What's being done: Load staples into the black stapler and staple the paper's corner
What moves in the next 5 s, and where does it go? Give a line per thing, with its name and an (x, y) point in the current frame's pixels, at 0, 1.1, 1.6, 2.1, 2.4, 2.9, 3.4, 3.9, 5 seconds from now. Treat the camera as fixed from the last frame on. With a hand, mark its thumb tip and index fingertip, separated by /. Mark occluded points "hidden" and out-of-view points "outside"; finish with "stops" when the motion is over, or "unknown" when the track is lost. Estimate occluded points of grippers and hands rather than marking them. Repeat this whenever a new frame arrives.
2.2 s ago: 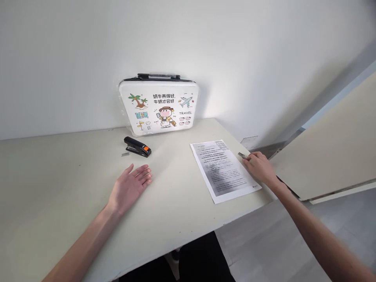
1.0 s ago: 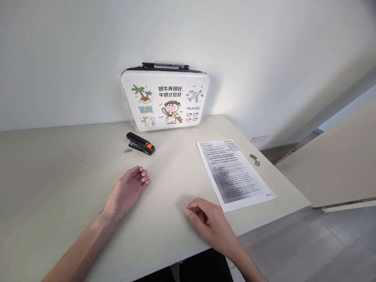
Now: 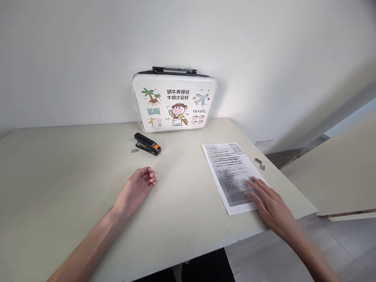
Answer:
black stapler with orange button: (147, 144) (147, 144) (145, 148) (177, 159) (198, 182) (204, 187) stops
printed paper sheets: (235, 176) (148, 233) (120, 234) (115, 220) stops
strip of silver staples: (135, 150) (135, 150) (135, 150) (135, 150) (135, 150) (135, 150) (135, 150) (135, 150) (176, 191)
left hand: (150, 169)/(149, 172) (153, 201)/(154, 181) (128, 203)/(133, 184) (123, 195)/(130, 182) (127, 192)/(133, 182) (186, 199)/(189, 190) (180, 196)/(178, 193) (136, 151)/(134, 151) (178, 194)/(180, 191)
right hand: (251, 196)/(246, 181) (164, 269)/(162, 237) (147, 158)/(155, 143) (181, 161)/(183, 158) (206, 185)/(204, 181) (220, 180)/(209, 181) (211, 192)/(208, 182) stops

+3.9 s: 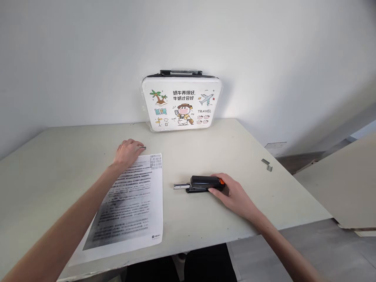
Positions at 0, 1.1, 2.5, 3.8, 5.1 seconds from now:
printed paper sheets: (123, 205) (123, 205) (126, 205) (160, 231) (168, 238)
strip of silver staples: (143, 147) (179, 185) hidden hidden hidden
left hand: (143, 148)/(142, 148) (180, 187)/(182, 186) (151, 200)/(156, 183) (175, 224)/(185, 199) (188, 227)/(198, 200)
right hand: (212, 188)/(210, 180) (212, 188)/(211, 179) (214, 187)/(211, 182) (213, 190)/(213, 182) (188, 165)/(187, 174)

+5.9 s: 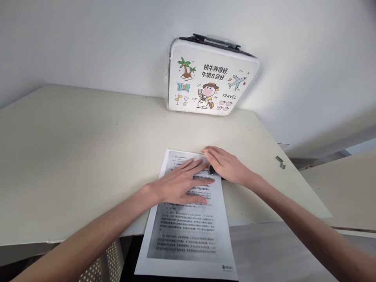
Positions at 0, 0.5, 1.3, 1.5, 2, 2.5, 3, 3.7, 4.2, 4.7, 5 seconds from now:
black stapler with orange button: (213, 170) (216, 169) (222, 168) (227, 169) (244, 171) (268, 167) (272, 171) (188, 143) stops
printed paper sheets: (188, 211) (187, 208) (187, 209) (183, 207) (181, 205) (230, 161) (255, 154) (249, 157) stops
left hand: (207, 205)/(216, 182) (208, 204)/(216, 181) (203, 201)/(212, 179) (200, 199)/(210, 177) (160, 218)/(174, 186) (217, 172)/(217, 153) (235, 156)/(233, 146) (163, 127)/(165, 133) (151, 126)/(153, 128) (151, 127)/(153, 129) (159, 125)/(162, 131)
right hand: (208, 153)/(201, 156) (206, 156)/(198, 150) (225, 156)/(215, 156) (229, 175)/(227, 167) (249, 177)/(249, 171) (271, 177)/(272, 169) (277, 180)/(277, 174) (196, 141)/(193, 142) (203, 138)/(195, 141) (203, 137)/(195, 141) (193, 149)/(195, 144)

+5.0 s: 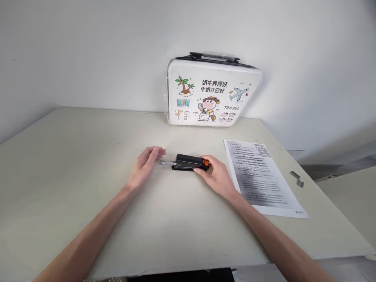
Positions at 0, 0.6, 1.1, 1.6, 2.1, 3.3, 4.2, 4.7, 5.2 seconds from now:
black stapler with orange button: (191, 163) (184, 169) (191, 164) (193, 161) (189, 154) (166, 133) stops
strip of silver staples: (167, 163) (162, 164) (158, 165) (158, 165) (159, 165) (219, 177) (305, 183) (305, 188) (305, 188)
left hand: (159, 147)/(164, 151) (158, 153)/(170, 154) (160, 154)/(163, 151) (174, 166)/(180, 154) (156, 154)/(162, 154) (145, 149)/(165, 149) (146, 146)/(162, 144) (159, 155)/(159, 149) (158, 154)/(155, 155)
right hand: (196, 168)/(198, 162) (200, 174)/(188, 177) (211, 170)/(197, 169) (212, 170)/(201, 166) (192, 157)/(196, 152) (223, 183)/(218, 180) (314, 197)/(307, 187) (274, 192)/(269, 175) (264, 189)/(262, 173)

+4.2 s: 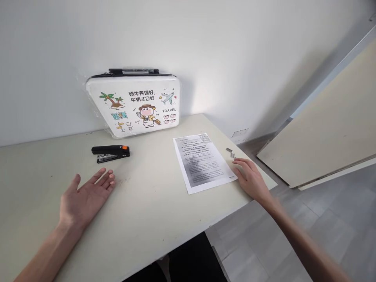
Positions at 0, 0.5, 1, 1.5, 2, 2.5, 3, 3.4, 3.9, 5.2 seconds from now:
black stapler with orange button: (111, 153) (111, 153) (111, 153) (111, 153) (111, 153) (111, 153) (110, 159) (152, 157) (179, 187) (187, 194)
printed paper sheets: (203, 161) (203, 161) (197, 165) (193, 170) (149, 211) (95, 242) (81, 245) stops
left hand: (81, 176)/(102, 168) (96, 181)/(93, 175) (95, 180)/(88, 183) (99, 181)/(94, 183) (125, 190)/(128, 190) (119, 201)/(121, 183) (112, 205)/(115, 185) (109, 206)/(113, 186) (108, 203)/(114, 182) (155, 213)/(153, 202)
right hand: (235, 169)/(232, 163) (209, 176)/(205, 163) (206, 176)/(204, 163) (201, 181)/(199, 169) (163, 215)/(162, 200) (116, 242)/(121, 227) (112, 161)/(115, 152) (153, 159)/(157, 155) (183, 189)/(183, 183) (193, 198)/(192, 189)

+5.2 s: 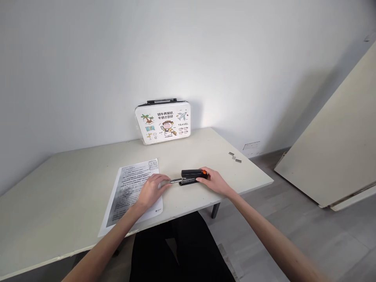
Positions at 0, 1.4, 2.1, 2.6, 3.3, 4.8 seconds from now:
strip of silver staples: (239, 161) (189, 182) (175, 179) (177, 179) (158, 170) (138, 160)
pair of short staple strips: (233, 155) (233, 155) (233, 155) (233, 155) (233, 154) (144, 157)
left hand: (172, 184)/(170, 181) (189, 187)/(189, 179) (175, 179)/(173, 179) (175, 180)/(174, 180) (160, 170)/(157, 171) (121, 168)/(121, 169)
right hand: (197, 178)/(198, 174) (192, 178)/(195, 188) (213, 164)/(211, 165) (211, 166)/(209, 168) (226, 160)/(231, 153) (174, 156)/(171, 157)

